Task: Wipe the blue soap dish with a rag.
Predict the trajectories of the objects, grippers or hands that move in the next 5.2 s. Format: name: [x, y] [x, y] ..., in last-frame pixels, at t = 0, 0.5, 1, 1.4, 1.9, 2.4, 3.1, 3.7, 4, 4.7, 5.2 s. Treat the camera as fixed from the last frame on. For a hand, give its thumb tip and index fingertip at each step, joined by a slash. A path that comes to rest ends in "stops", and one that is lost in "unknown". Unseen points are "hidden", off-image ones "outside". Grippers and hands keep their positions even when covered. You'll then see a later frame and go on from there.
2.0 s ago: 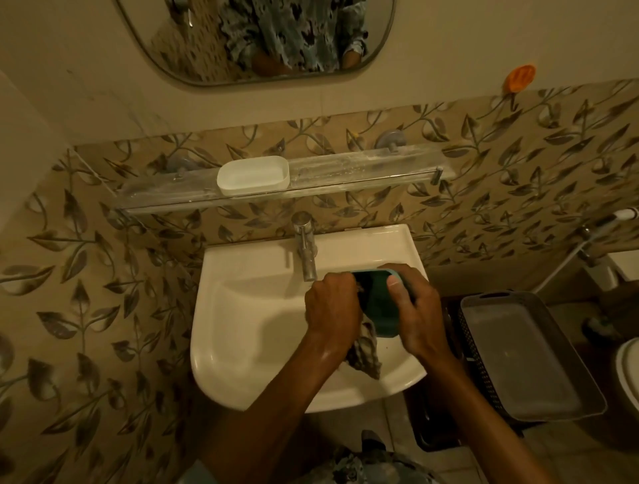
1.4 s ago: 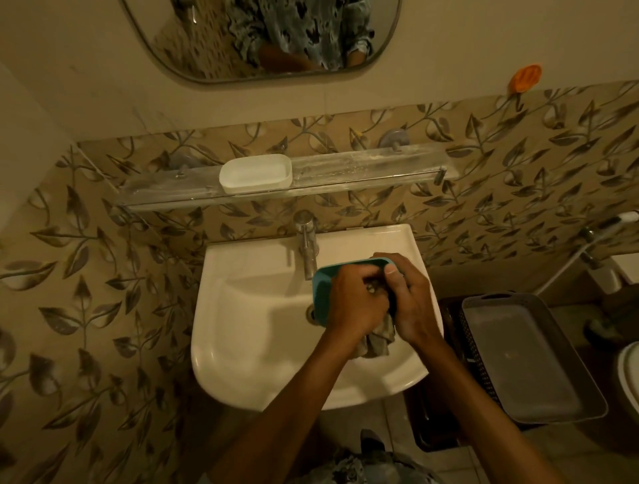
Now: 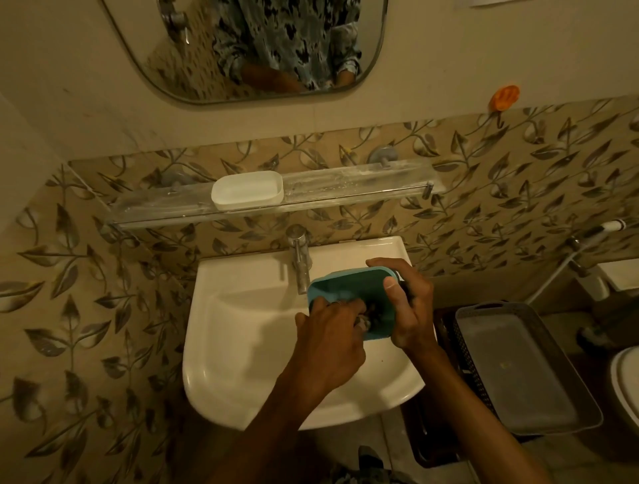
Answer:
blue plastic soap dish: [356, 301] [350, 297] [344, 285] [349, 285] [345, 278] [344, 276] [341, 283] [346, 288] [330, 290] [322, 269] [329, 266]
checkered cloth rag: [361, 321] [351, 305] [359, 361] [350, 298] [353, 333] [376, 349] [358, 308] [353, 320] [332, 315] [317, 299] [333, 297]
left hand: [363, 322]/[369, 307] [347, 317]/[339, 287] [371, 306]/[372, 281] [351, 308]/[356, 285] [355, 319]/[365, 294] [375, 299]/[384, 288] [365, 334]/[371, 297] [327, 340]/[354, 315] [326, 342]/[342, 309] [325, 317]/[338, 290] [330, 326]/[345, 293]
right hand: [387, 274]/[369, 265] [383, 275]/[366, 258] [372, 269]/[359, 253] [378, 266]/[364, 248] [377, 263]/[363, 246] [374, 260]/[362, 245] [370, 264]/[358, 250] [375, 260]/[333, 282] [343, 269]/[322, 279] [336, 251]/[318, 254] [347, 247]/[329, 248]

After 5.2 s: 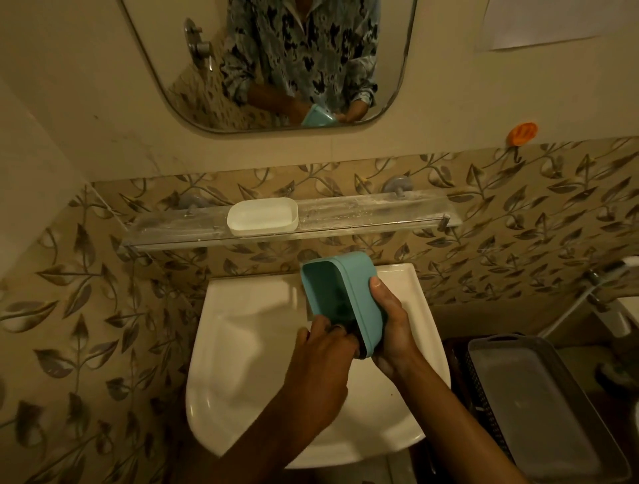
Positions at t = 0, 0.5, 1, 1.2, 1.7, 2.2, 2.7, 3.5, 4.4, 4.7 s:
blue plastic soap dish: [343, 299] [349, 298] [344, 313] [350, 306] [356, 318] [350, 336] [358, 335] [358, 317] [362, 313] [360, 308]
checkered cloth rag: [344, 329] [373, 394] [344, 336] [373, 404] [342, 346] [346, 352] [271, 362] [358, 330] [372, 392] [359, 351]
left hand: [341, 360]/[358, 326] [361, 363]/[373, 335] [347, 372]/[362, 328] [364, 371]/[390, 342] [321, 359]/[338, 328] [336, 388]/[351, 346] [332, 377]/[339, 332] [354, 367]/[363, 335] [399, 373]/[394, 330] [378, 343]/[366, 317]
right hand: [363, 282]/[343, 280] [374, 279]/[350, 280] [369, 294]/[345, 294] [378, 285]/[357, 288] [412, 297]/[349, 294] [378, 318]/[337, 290] [387, 314]/[345, 287] [384, 298]/[349, 273] [385, 298]/[361, 273] [381, 300]/[366, 272]

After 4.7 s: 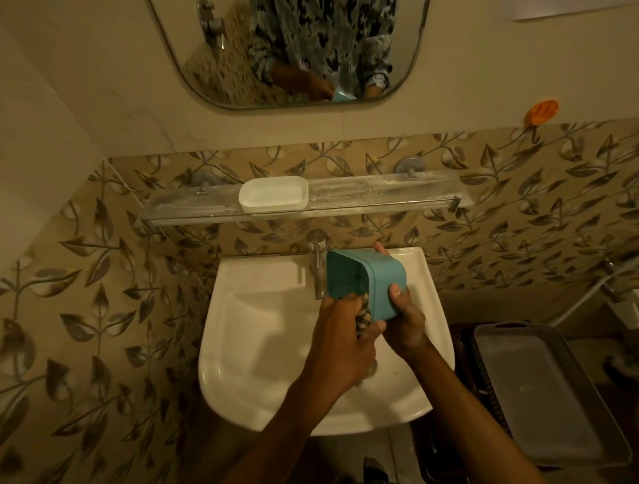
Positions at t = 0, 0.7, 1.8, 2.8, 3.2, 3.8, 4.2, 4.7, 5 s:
blue plastic soap dish: [366, 283] [362, 305] [365, 282] [376, 299] [367, 312] [375, 307] [364, 309] [356, 300] [354, 289]
checkered cloth rag: [364, 324] [287, 307] [369, 307] [331, 303] [332, 290] [382, 289] [379, 336] [363, 290] [370, 280]
left hand: [383, 317]/[372, 293] [344, 323]/[348, 289] [368, 333]/[374, 312] [311, 253]/[313, 248] [360, 325]/[365, 307] [372, 325]/[382, 301] [361, 356]/[369, 345] [368, 303]/[371, 290] [369, 305]/[375, 293]
right hand: [388, 275]/[374, 250] [387, 290]/[358, 287] [399, 272]/[373, 263] [402, 295]/[367, 288] [384, 309]/[354, 305] [399, 298]/[369, 295] [390, 299]/[361, 301] [378, 293]/[348, 292] [377, 287]/[347, 289]

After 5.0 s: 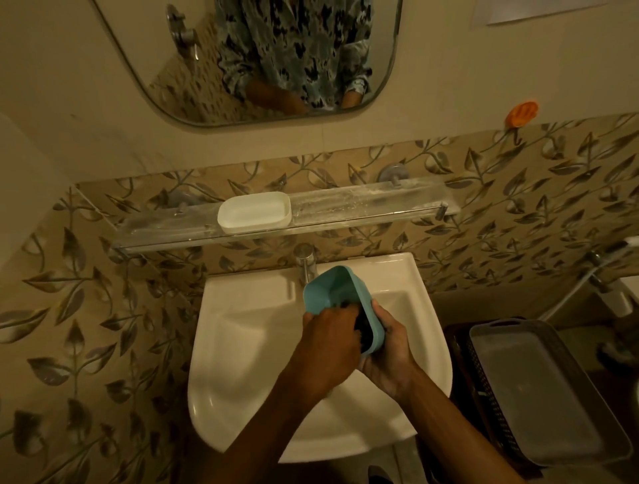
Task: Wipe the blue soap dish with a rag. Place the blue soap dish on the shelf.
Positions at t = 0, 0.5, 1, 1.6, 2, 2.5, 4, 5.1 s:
blue plastic soap dish: [344, 307] [355, 319] [359, 331] [358, 321] [357, 292] [356, 228] [325, 194] [325, 194]
checkered cloth rag: [356, 319] [303, 348] [262, 270] [259, 272] [259, 272] [259, 272] [259, 272] [283, 284]
left hand: [361, 325]/[366, 310] [314, 367]/[320, 339] [258, 266]/[248, 266] [279, 309]/[278, 298] [334, 323]/[315, 300] [327, 256]/[305, 217] [268, 244]/[273, 239] [273, 284]/[271, 282]
right hand: [368, 304]/[338, 307] [378, 306]/[350, 307] [381, 320]/[351, 318] [380, 314]/[348, 309] [374, 299]/[365, 277] [363, 264]/[392, 208] [362, 224]/[377, 194] [334, 332]/[336, 317]

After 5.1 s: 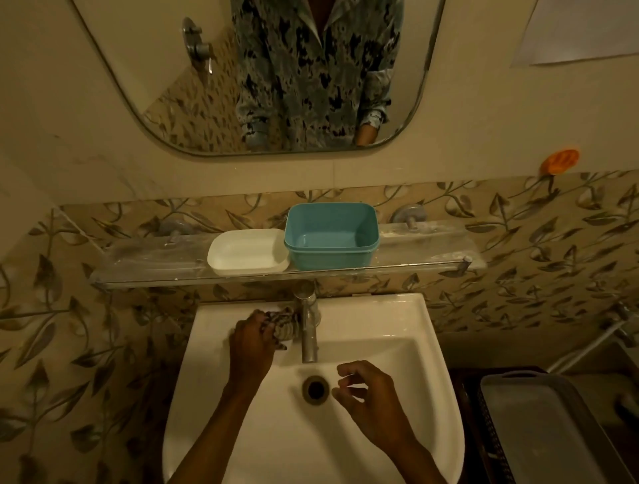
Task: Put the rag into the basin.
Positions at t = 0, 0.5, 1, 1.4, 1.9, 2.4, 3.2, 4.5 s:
checkered cloth rag: [280, 326] [300, 432] [299, 397] outside [386, 452] [598, 456] [589, 403] [562, 451]
left hand: [269, 325]/[266, 320] [295, 349]/[302, 358] [285, 342]/[300, 355] [297, 367]/[313, 377] [331, 392]/[344, 395] [536, 411]/[557, 420] [553, 398]/[556, 397] outside
right hand: [333, 391]/[335, 375] [290, 380]/[291, 351] [343, 329]/[336, 351] [325, 382]/[347, 391] [400, 389]/[413, 392] [627, 424]/[638, 425] [617, 409]/[620, 413] outside

